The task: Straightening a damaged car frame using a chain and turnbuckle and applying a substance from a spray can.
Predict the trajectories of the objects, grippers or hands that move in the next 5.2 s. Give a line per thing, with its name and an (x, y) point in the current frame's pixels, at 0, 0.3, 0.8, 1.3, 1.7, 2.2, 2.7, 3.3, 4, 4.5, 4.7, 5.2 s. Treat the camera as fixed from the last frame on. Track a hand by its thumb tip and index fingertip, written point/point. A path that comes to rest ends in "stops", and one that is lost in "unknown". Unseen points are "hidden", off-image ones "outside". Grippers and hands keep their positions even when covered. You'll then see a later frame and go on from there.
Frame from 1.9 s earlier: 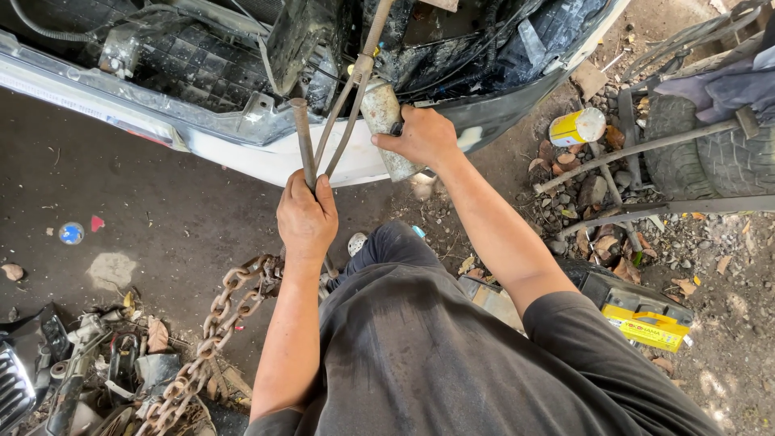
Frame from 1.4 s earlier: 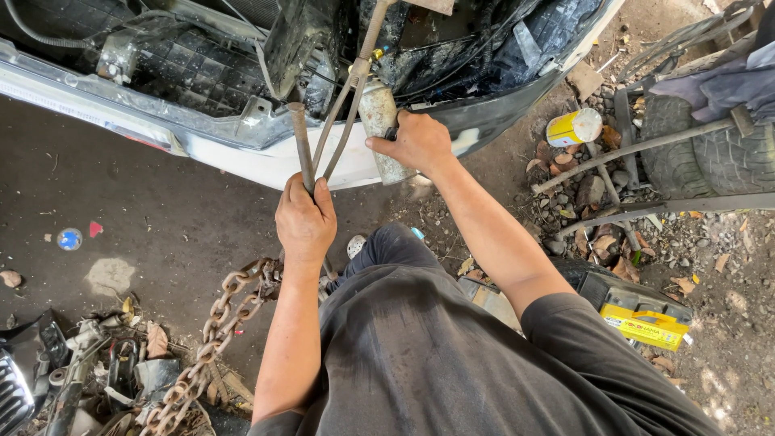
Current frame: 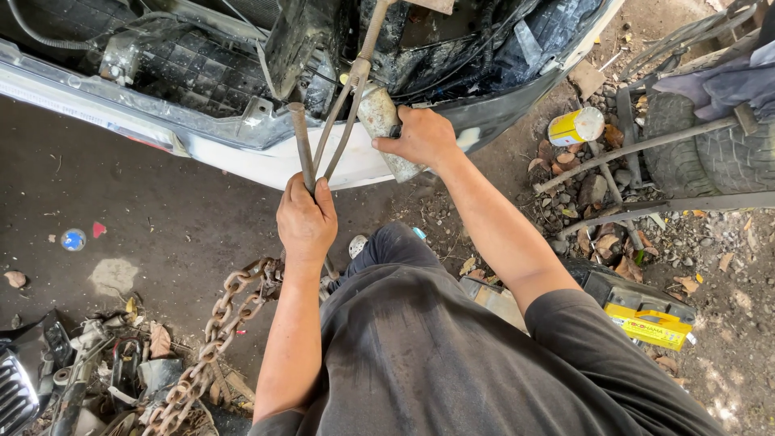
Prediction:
worn spray can with brass torch nozzle: (386, 130) (386, 130) (385, 128) (383, 125) (384, 125) (388, 127) (390, 136) (379, 156) (342, 164) (343, 165) (342, 159) (346, 157)
rusty steel rod: (311, 188) (311, 189) (310, 188) (312, 187) (313, 187) (314, 187) (312, 195) (294, 218) (221, 221) stops
left hand: (321, 178)/(311, 177) (320, 179)/(309, 179) (320, 178)/(309, 178) (322, 177)/(311, 176) (323, 177)/(312, 176) (325, 178)/(313, 177) (324, 185)/(313, 182) (305, 206)/(295, 204) (232, 209)/(230, 206) (239, 213)/(236, 210) stops
right hand: (375, 148)/(406, 131) (376, 149)/(405, 131) (373, 147)/(405, 131) (367, 140)/(405, 133) (369, 141)/(406, 135) (377, 144)/(410, 129) (380, 153)/(409, 134) (368, 172)/(396, 155) (329, 184)/(364, 162) (329, 180)/(362, 158) stops

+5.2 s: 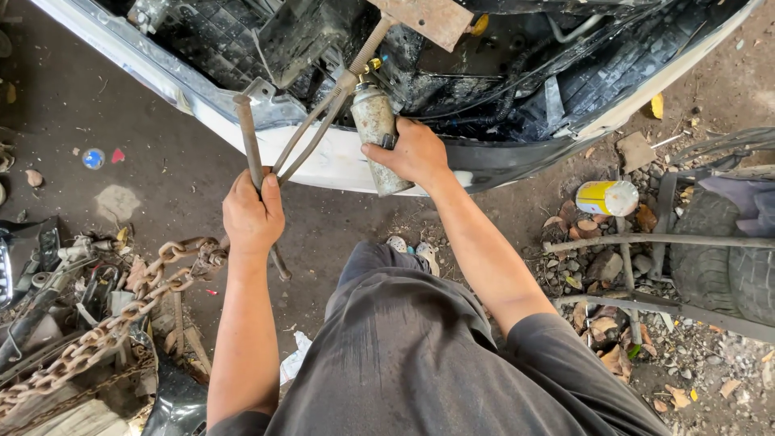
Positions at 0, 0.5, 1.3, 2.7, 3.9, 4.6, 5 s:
worn spray can with brass torch nozzle: (379, 137) (394, 156) (388, 142) (395, 151) (404, 154) (390, 137) (385, 131)
right hand: (364, 151)/(397, 137) (380, 169)/(413, 153) (374, 156)/(408, 144) (381, 164)/(414, 150) (390, 167)/(420, 146) (378, 153)/(410, 137) (372, 143)/(406, 133)

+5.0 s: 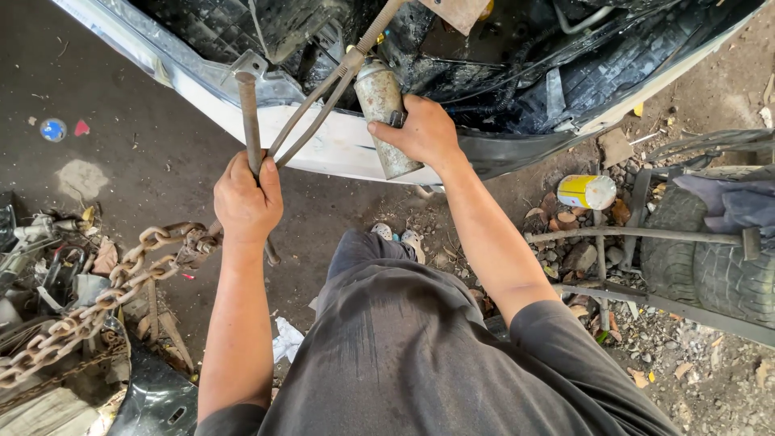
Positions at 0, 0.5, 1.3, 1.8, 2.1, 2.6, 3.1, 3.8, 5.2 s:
worn spray can with brass torch nozzle: (385, 117) (390, 128) (391, 121) (379, 111) (383, 119) (396, 134) (390, 131) (377, 120) (392, 137)
right hand: (372, 130)/(406, 120) (378, 144)/(409, 126) (379, 137)/(412, 122) (366, 126)/(401, 115) (371, 135)/(404, 118) (383, 148)/(413, 129) (378, 146)/(409, 127) (364, 136)/(396, 117) (380, 151)/(416, 138)

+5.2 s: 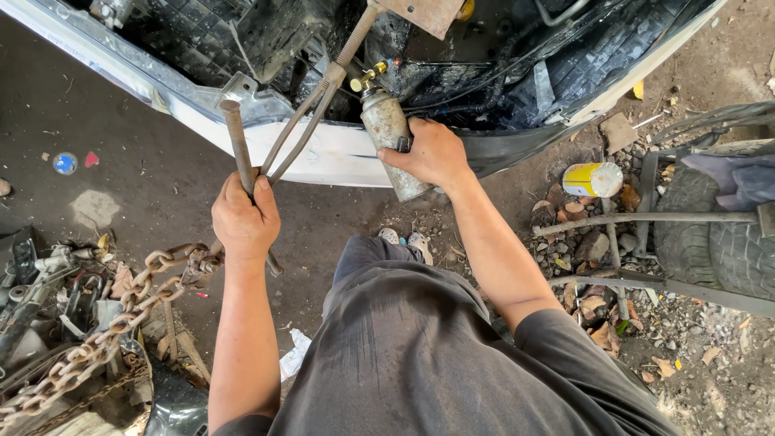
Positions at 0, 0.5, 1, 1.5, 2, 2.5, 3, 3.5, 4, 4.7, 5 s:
worn spray can with brass torch nozzle: (391, 142) (374, 127) (376, 131) (388, 142) (392, 141) (377, 125) (381, 134) (385, 151) (384, 154) stops
rusty steel rod: (247, 185) (252, 184) (246, 184) (245, 184) (247, 185) (247, 185) (245, 183) (244, 198) (245, 198) (236, 197) (283, 254)
left hand: (262, 174)/(256, 174) (265, 173)/(258, 171) (261, 173)/(255, 170) (259, 173)/(254, 172) (261, 175)/(255, 172) (259, 173)/(254, 172) (259, 172)/(254, 172) (260, 185)/(252, 183) (258, 186)/(252, 184) (249, 183)/(249, 182) (307, 230)/(302, 235)
right hand: (379, 157)/(415, 141) (362, 142)/(396, 127) (366, 146)/(398, 129) (376, 156)/(407, 137) (380, 157)/(412, 137) (367, 140)/(400, 124) (370, 152)/(401, 132) (376, 169)/(401, 127) (377, 171)/(402, 137) stops

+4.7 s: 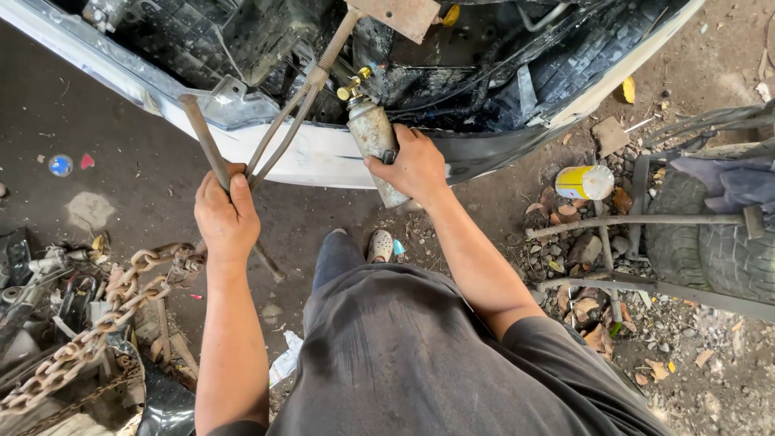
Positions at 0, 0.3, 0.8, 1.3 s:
rusty steel rod: (226, 188) (276, 244) (367, 203) (380, 193)
left hand: (239, 173)/(240, 173) (300, 220)/(295, 225) (373, 201)/(363, 204) (401, 207)/(368, 174)

